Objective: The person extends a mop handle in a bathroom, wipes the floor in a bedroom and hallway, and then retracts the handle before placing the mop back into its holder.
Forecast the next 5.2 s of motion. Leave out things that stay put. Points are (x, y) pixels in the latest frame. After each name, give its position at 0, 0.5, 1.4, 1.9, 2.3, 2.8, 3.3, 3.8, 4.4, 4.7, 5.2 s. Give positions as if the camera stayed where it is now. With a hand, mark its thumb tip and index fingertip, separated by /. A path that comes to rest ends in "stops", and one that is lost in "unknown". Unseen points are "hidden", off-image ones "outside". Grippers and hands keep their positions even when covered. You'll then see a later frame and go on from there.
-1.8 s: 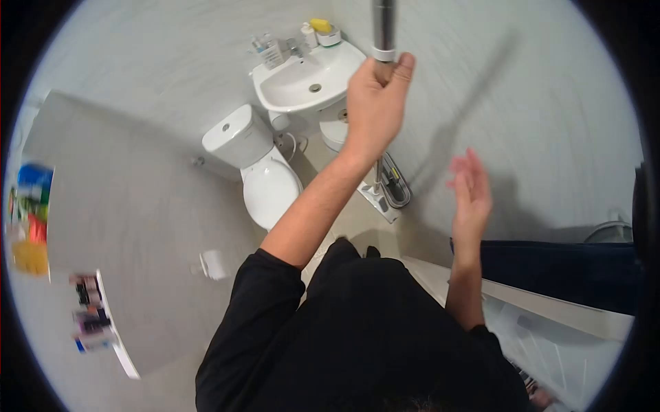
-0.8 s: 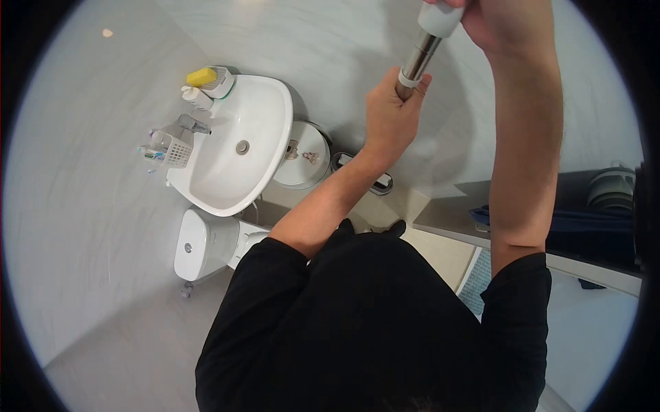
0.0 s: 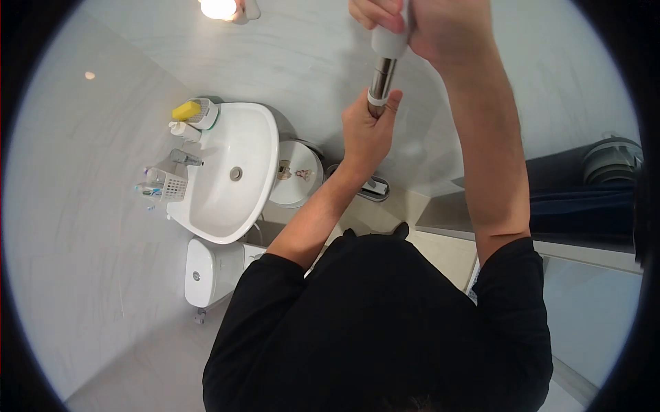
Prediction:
flat mop with metal pole and white grip: (375, 109) (389, 129) (378, 145) (365, 138) (411, 119) (433, 103) (373, 145) (411, 156) (391, 169) (422, 199) (394, 193)
left hand: (397, 93)/(382, 113) (404, 129)/(392, 140) (395, 157)/(392, 155) (385, 150)/(382, 148) (431, 128)/(420, 134) (455, 111)/(437, 123) (402, 149)/(390, 158) (440, 157)/(426, 157) (416, 169)/(404, 179) (442, 189)/(426, 197) (422, 186)/(409, 195)
right hand: outside (396, 71)/(396, 67) (402, 73)/(411, 86) (371, 71)/(378, 83) outside/(484, 16) outside/(523, 18) (431, 74)/(444, 91) (589, 52)/(575, 61) (484, 178)/(492, 158) (580, 222)/(562, 221) (524, 265)/(517, 245)

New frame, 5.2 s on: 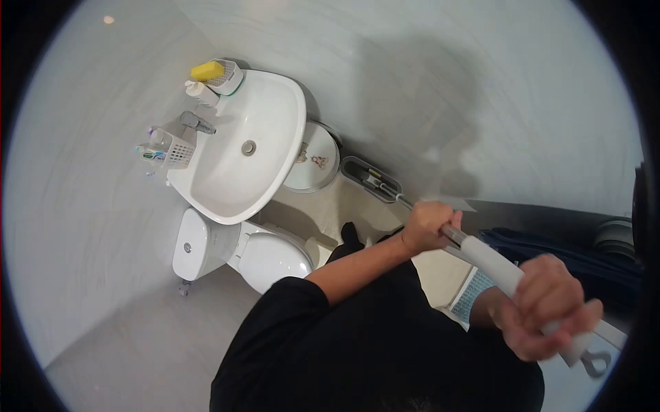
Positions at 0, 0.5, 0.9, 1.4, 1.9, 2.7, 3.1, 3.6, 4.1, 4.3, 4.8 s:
flat mop with metal pole and white grip: (447, 231) (454, 207) (491, 244) (498, 318) (528, 388) (571, 357) (589, 340) (608, 304) (624, 235) (628, 211) (628, 164)
left hand: (459, 217)/(445, 223) (466, 201)/(450, 197) (379, 215)/(378, 203) (333, 235)/(332, 230) (403, 241)/(402, 240) (498, 273)/(496, 274) (545, 281)/(543, 280) (569, 257)/(568, 257) (559, 214)/(556, 214) (569, 192)/(567, 192) (579, 155)/(577, 154)
right hand: (562, 355)/(558, 332) (516, 201)/(515, 212) unknown

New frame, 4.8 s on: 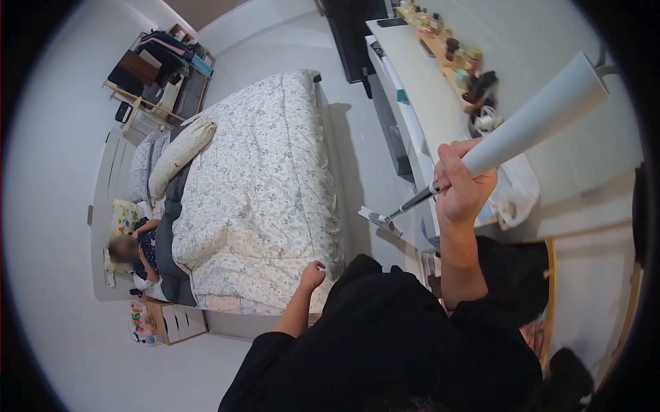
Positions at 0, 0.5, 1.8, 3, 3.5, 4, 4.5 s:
flat mop with metal pole and white grip: (415, 201) (341, 40) outside (226, 6) (198, 27) (195, 47) (201, 54)
left hand: (322, 272)/(322, 268) (291, 194)/(293, 194) (286, 51)/(288, 52) (228, 74)/(230, 75) (221, 72)/(222, 74) (202, 78)/(204, 79) (200, 89)/(202, 90)
right hand: (446, 147)/(453, 161) (366, 8)/(372, 10) outside outside (192, 20)/(194, 21) (203, 43)/(202, 43) (212, 43)/(213, 44)

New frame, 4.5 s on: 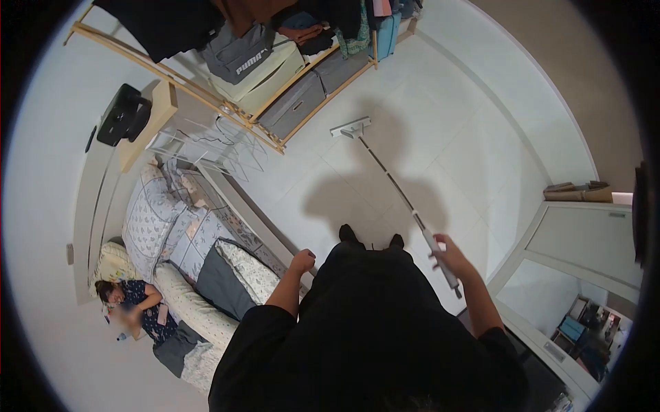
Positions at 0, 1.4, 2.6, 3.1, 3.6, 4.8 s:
flat mop with metal pole and white grip: (398, 188) (429, 244) (472, 224) (461, 100) (480, 229) (516, 194)
left hand: (309, 259)/(313, 256) (308, 235)/(314, 233) (399, 219)/(400, 217) (406, 183)/(404, 184) (436, 153)/(436, 153) (469, 210)/(467, 208)
right hand: (435, 252)/(435, 236) (453, 343)/(457, 344) (501, 309)/(500, 318) (486, 146)/(483, 151) (506, 317)/(505, 321) (557, 249)/(557, 254)

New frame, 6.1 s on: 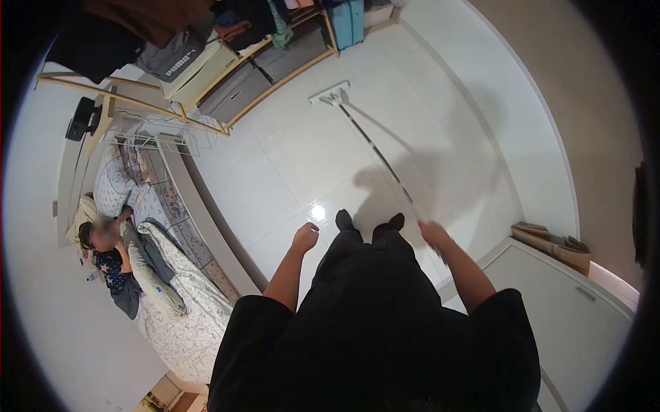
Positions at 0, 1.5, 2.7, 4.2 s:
flat mop with metal pole and white grip: (382, 158) (382, 172) (427, 219) (448, 203)
left hand: (314, 233)/(316, 229) (293, 230)/(296, 228) (327, 261)/(329, 258) (362, 241)/(363, 237)
right hand: (421, 222)/(425, 231) (413, 259)/(414, 259) (460, 308)/(464, 307) (469, 287)/(473, 288)

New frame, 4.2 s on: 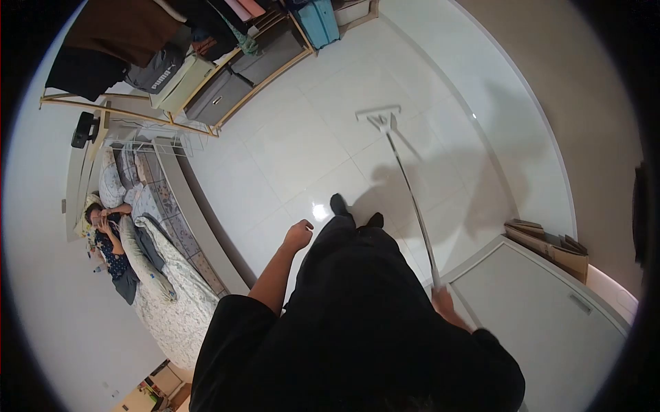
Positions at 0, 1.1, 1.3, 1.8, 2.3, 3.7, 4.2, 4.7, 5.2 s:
flat mop with metal pole and white grip: (411, 196) (383, 125) (400, 204) (399, 130) (435, 126) (445, 215) (353, 124) (414, 247) (328, 145)
left hand: (306, 233)/(309, 229) (280, 190)/(284, 189) (288, 185)/(293, 184) (292, 198)/(295, 197) (332, 251)/(333, 249) (362, 256)/(362, 251) (320, 285)/(322, 281) (309, 282)/(311, 279) (306, 275)/(308, 271)
right hand: (433, 288)/(439, 289) (404, 201)/(408, 219) (410, 311)/(418, 315) (421, 206)/(424, 224) (467, 198)/(468, 197) (489, 312)/(495, 311) (384, 162)/(391, 168) (461, 350)/(470, 349) (367, 190)/(377, 195)

